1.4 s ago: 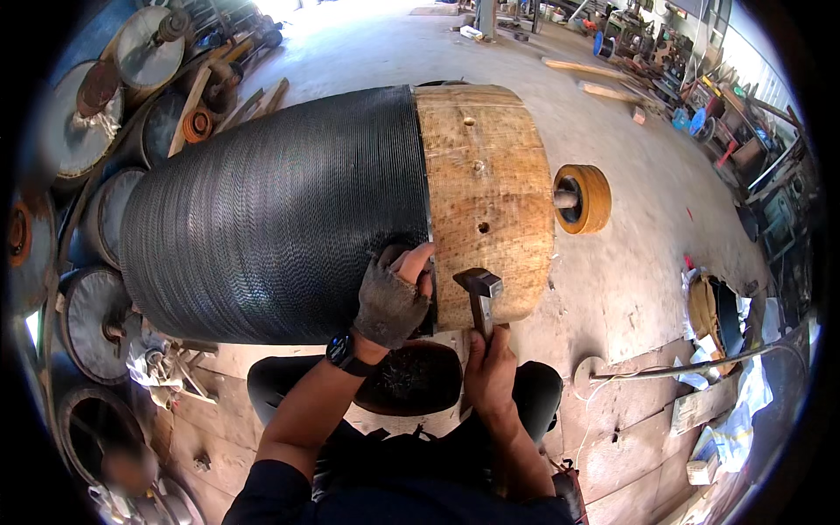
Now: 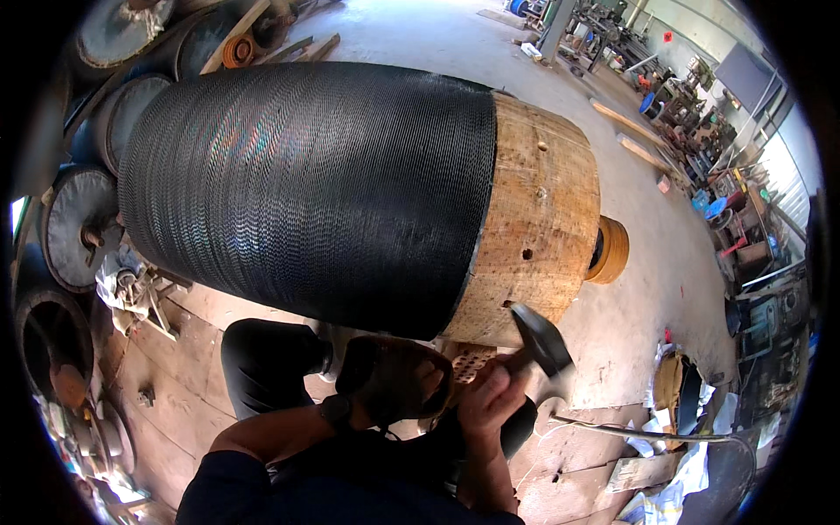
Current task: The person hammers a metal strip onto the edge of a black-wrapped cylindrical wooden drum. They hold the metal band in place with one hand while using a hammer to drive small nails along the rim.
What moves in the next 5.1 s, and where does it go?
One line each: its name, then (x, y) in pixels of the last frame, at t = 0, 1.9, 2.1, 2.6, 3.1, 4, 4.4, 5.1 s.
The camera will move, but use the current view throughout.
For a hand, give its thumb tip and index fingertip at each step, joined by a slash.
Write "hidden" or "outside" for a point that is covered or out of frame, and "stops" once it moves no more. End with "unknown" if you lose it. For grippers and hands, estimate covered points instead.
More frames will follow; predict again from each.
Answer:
steel hammer with wooden handle: (530, 349) (552, 375) (505, 325) (527, 371) (484, 321) (482, 317) (490, 325) (519, 355)
left hand: (439, 396)/(436, 374) (405, 233)/(422, 209) (407, 230)/(419, 210) (399, 220)/(416, 201) (453, 299)/(464, 278) (458, 288)/(471, 254) (463, 292)/(474, 251) (434, 400)/(443, 383)
right hand: (495, 363)/(492, 364) (501, 367)/(496, 372) (485, 351)/(486, 356) (484, 352)/(494, 352) (472, 350)/(476, 357) (468, 351)/(477, 349) (474, 355)/(485, 345) (478, 359)/(482, 360)

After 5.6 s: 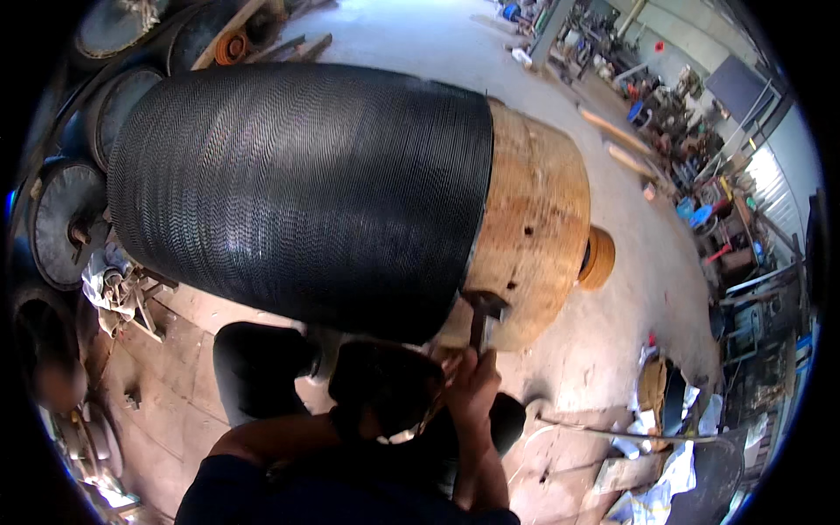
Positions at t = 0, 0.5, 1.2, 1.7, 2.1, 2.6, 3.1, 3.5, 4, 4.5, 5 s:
steel hammer with wooden handle: (482, 318) (511, 348) (509, 337) (477, 332) (474, 330) (479, 324) (481, 319) (491, 345) (479, 317) (524, 363) (481, 318)
left hand: (433, 396)/(440, 383) (424, 263)/(433, 245) (421, 227)/(440, 208) (412, 195)/(436, 178) (444, 303)/(467, 282) (461, 298)/(475, 263) (457, 304)/(470, 257) (418, 395)/(420, 374) (425, 392)/(422, 378) (423, 398)/(420, 379) (411, 299)/(431, 281)
right hand: (470, 353)/(474, 358) (485, 368)/(480, 374) (477, 364)/(477, 365) (463, 362)/(468, 364) (459, 360)/(464, 365) (461, 358)/(470, 356) (468, 358)/(477, 355) (466, 363)/(475, 354) (465, 353)/(468, 358) (483, 366)/(480, 372) (478, 352)/(478, 356)

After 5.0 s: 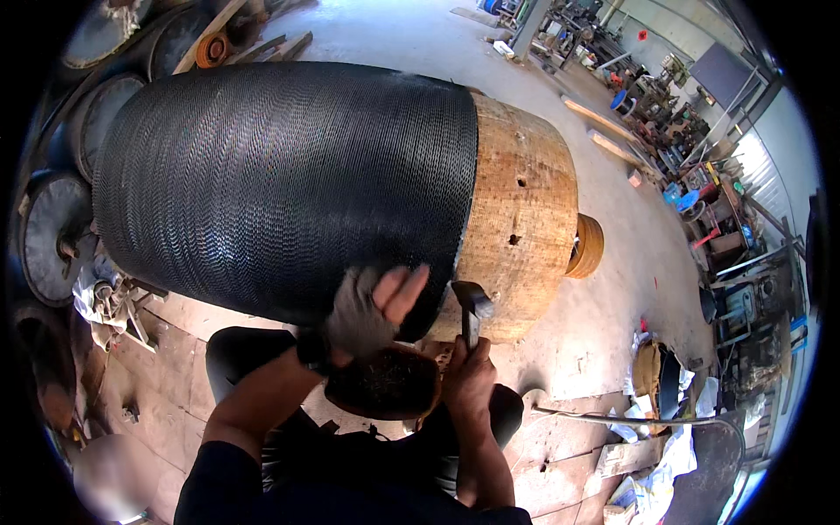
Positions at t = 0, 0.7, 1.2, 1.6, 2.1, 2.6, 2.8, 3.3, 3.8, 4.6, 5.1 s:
steel hammer with wooden handle: (471, 312) (469, 316) (474, 338) (470, 331) (471, 318) (477, 322) (483, 326) (472, 318) (527, 387) (475, 316) (514, 346)
left hand: (400, 297)/(419, 278) (381, 228)/(411, 209) (425, 291)/(452, 275) (429, 298)/(451, 265) (444, 291)/(468, 259) (450, 293)/(466, 250) (451, 291)/(468, 248) (418, 397)/(425, 375) (418, 400)/(419, 390) (397, 235)/(406, 222) (399, 235)/(412, 218)
right hand: (470, 346)/(470, 350) (461, 345)/(467, 346) (459, 367)/(469, 360) (460, 366)/(464, 360) (464, 355)/(465, 354) (468, 355)/(469, 351) (470, 357)/(472, 353) (467, 355)/(466, 358) (479, 368)/(474, 370) (470, 353)/(469, 361) (480, 365)/(473, 369)

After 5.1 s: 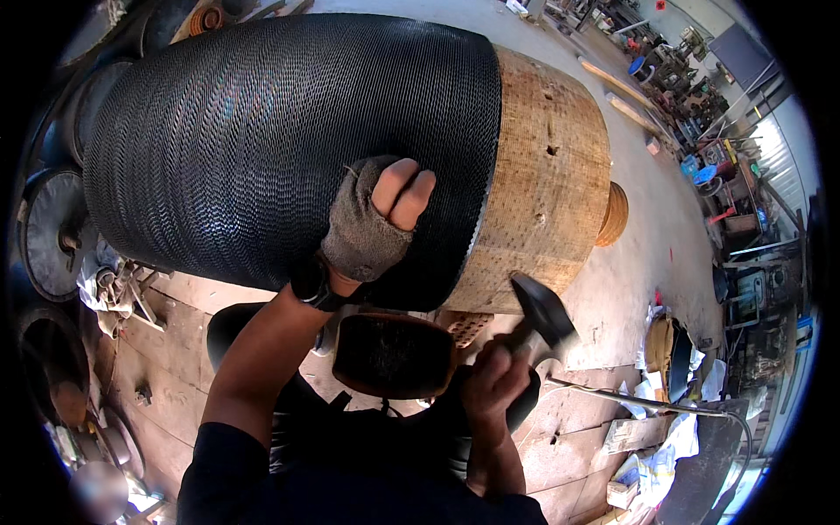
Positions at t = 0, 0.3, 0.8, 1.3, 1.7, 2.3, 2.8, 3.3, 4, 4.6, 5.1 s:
steel hammer with wooden handle: (535, 320) (525, 297) (498, 303) (494, 296) (493, 284) (494, 293) (510, 292) (493, 279) (499, 283) (548, 356) (501, 281)
left hand: (411, 195)/(427, 176) (410, 193)/(427, 175) (398, 152)/(422, 131) (452, 260)/(472, 236) (463, 258)/(485, 218) (463, 259)/(477, 212) (423, 364)/(430, 345) (430, 365)/(430, 349) (414, 272)/(424, 258) (419, 217)/(441, 200) (411, 210)/(438, 191)
right hand: (499, 340)/(491, 344) (498, 325)/(492, 330) (478, 340)/(483, 334) (479, 335)/(480, 333) (475, 327)/(482, 325) (481, 329)/(490, 320) (492, 330)/(494, 327) (490, 327)/(491, 325) (478, 324)/(489, 319) (489, 336)/(488, 338) (483, 322)/(483, 323)

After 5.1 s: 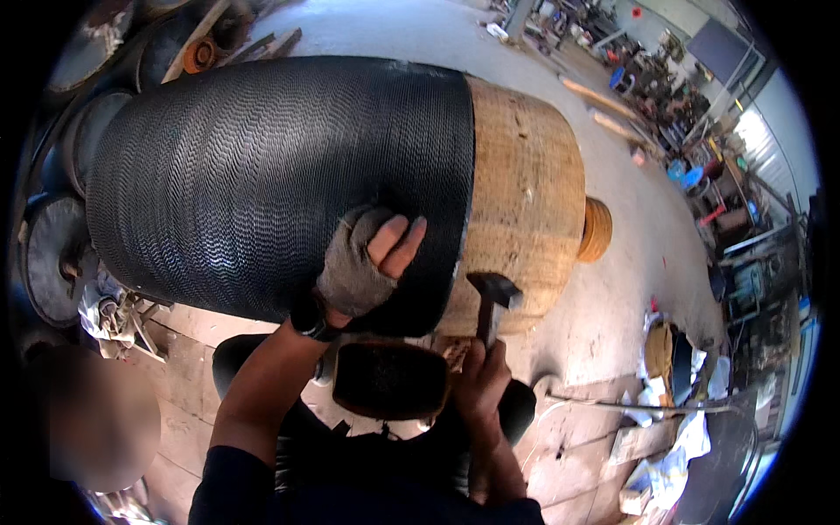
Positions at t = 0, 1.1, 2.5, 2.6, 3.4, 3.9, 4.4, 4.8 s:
steel hammer with wooden handle: (492, 303) (478, 313) (524, 342) (535, 360) (487, 302) (513, 325) (483, 298) (482, 306)
left hand: (401, 242)/(425, 223) (438, 286)/(461, 256) (431, 385)/(432, 366) (430, 385)/(430, 367) (406, 243)/(420, 223) (411, 229)/(421, 213) (409, 224)/(422, 207) (400, 192)/(419, 175)
right hand: (476, 343)/(477, 344) (467, 352)/(472, 353) (483, 358)/(480, 352) (487, 362)/(484, 352) (475, 336)/(478, 345) (480, 357)/(482, 354) (468, 332)/(476, 336) (473, 334)/(482, 329)

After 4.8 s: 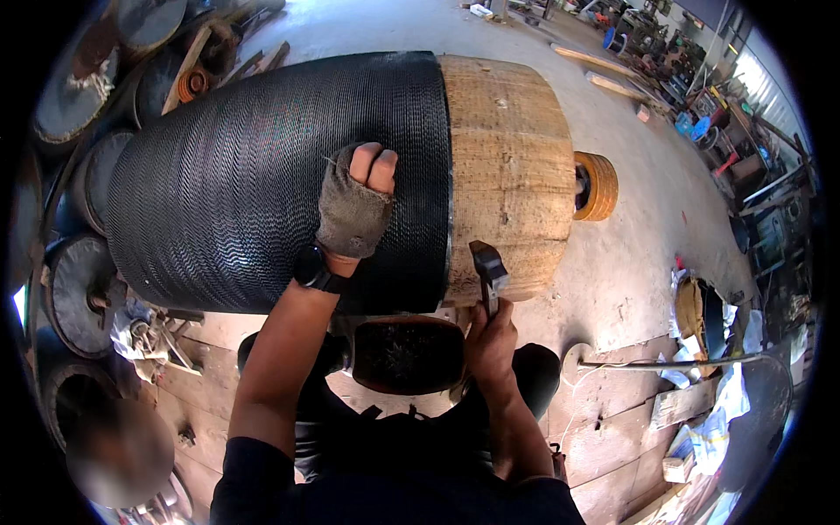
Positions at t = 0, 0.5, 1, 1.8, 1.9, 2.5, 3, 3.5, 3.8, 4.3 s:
steel hammer with wooden handle: (488, 277) (485, 282) (486, 275) (543, 318) (481, 269) (573, 323) (486, 269) (504, 289) (498, 279) (500, 312)
left hand: (383, 175)/(394, 155) (439, 257)/(448, 224) (453, 250)/(455, 202) (441, 350)/(443, 317) (441, 367)/(439, 344) (452, 369)/(448, 359) (456, 370)/(449, 364) (426, 312)/(427, 294) (394, 204)/(405, 179) (382, 192)/(392, 174)
right hand: (483, 306)/(491, 300) (479, 324)/(490, 314) (480, 315)/(489, 302) (505, 330)/(503, 330) (483, 311)/(489, 315) (519, 339)/(510, 340) (480, 311)/(493, 316) (489, 327)/(489, 330) (485, 313)/(495, 316) (481, 349)/(494, 332)

